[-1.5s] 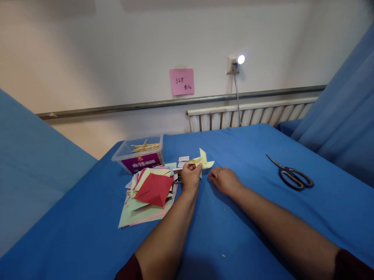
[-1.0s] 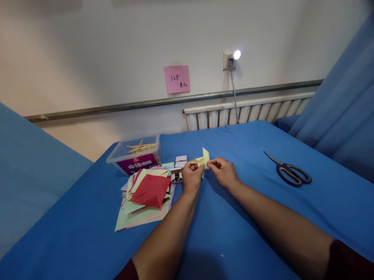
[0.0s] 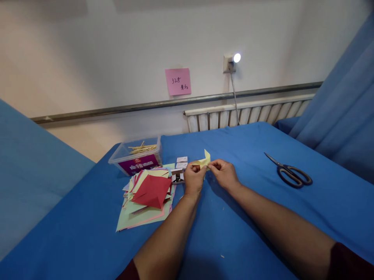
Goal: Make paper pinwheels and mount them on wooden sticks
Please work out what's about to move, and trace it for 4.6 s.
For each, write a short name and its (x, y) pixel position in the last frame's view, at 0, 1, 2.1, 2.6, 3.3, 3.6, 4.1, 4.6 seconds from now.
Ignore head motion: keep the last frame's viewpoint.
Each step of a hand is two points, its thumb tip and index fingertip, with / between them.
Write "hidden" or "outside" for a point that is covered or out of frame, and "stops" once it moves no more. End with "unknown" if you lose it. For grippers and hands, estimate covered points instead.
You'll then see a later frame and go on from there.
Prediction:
left hand: (207, 166)/(201, 164) (207, 167)/(204, 163) (208, 169)/(206, 167) (206, 168)/(203, 171) stops

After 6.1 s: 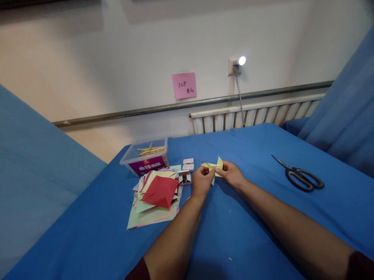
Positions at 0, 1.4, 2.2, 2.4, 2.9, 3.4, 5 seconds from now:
yellow paper pinwheel: (216, 167) (215, 166) (208, 160) (207, 162) (206, 164) (206, 164) hidden
left hand: (215, 170)/(211, 173) (215, 169)/(211, 169) (212, 169)/(210, 166) (208, 166)/(207, 167) stops
right hand: (213, 170)/(215, 167) (214, 167)/(216, 168) (213, 176)/(207, 165) (213, 178)/(205, 168) (217, 179)/(207, 172) (219, 176)/(208, 170) (160, 152)/(159, 152)

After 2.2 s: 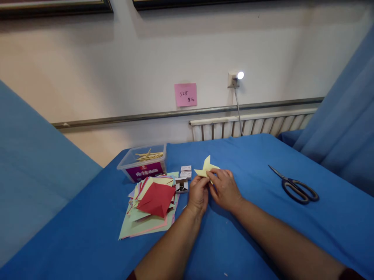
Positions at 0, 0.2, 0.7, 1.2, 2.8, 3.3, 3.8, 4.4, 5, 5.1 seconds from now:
yellow paper pinwheel: (207, 168) (206, 170) (204, 172) (205, 172) hidden (210, 176) (200, 170) (203, 171) (207, 171) (207, 171)
wooden stick: hidden hidden hidden hidden hidden (182, 151) (213, 180) (215, 176) (218, 196) (218, 193)
right hand: (212, 184)/(206, 173) (211, 187)/(204, 176) (216, 188)/(205, 180) (217, 185)/(206, 178) (159, 158)/(158, 158) (202, 156)/(201, 158) (227, 170)/(229, 175) (217, 169)/(218, 168) (210, 177)/(208, 182) (211, 177)/(209, 181)

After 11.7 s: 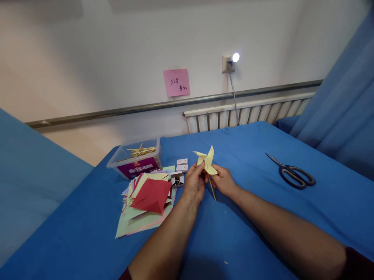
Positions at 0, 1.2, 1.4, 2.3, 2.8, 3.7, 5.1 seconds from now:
left hand: (206, 162)/(205, 164) (205, 162)/(203, 166) (205, 162)/(203, 168) (197, 161)/(200, 160) (206, 164)/(200, 161) (204, 164)/(197, 160) (199, 162)/(195, 159)

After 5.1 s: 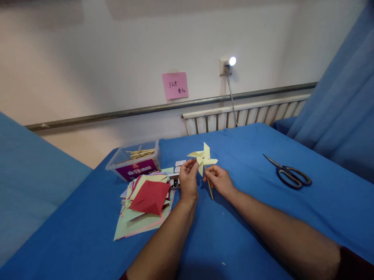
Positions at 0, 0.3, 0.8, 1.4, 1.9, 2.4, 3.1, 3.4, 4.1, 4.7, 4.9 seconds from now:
yellow paper pinwheel: (203, 158) (198, 163) (199, 164) (202, 166) (203, 165) (207, 168) (207, 169) (207, 170) (202, 163) (203, 160) (203, 160)
wooden stick: (209, 182) (207, 188) (209, 188) (210, 189) (210, 189) (206, 196) (205, 198) (205, 197) (206, 189) stops
left hand: (197, 163)/(193, 161) (199, 163)/(197, 166) (198, 163)/(197, 166) (201, 165)/(200, 166) (203, 165)/(201, 166) (208, 166)/(206, 168) (208, 167)/(207, 167) (208, 167)/(206, 168) (194, 162)/(199, 164) (199, 164)/(199, 165) (199, 163)/(200, 165)
right hand: (205, 171)/(206, 175) (200, 176)/(203, 180) (201, 175)/(204, 172) (205, 171)/(207, 168) (204, 172)/(208, 171) (213, 163)/(212, 167) (213, 163)/(210, 166) (214, 163)/(213, 166) (201, 177)/(206, 181) (204, 175)/(207, 178) (204, 174)/(207, 178)

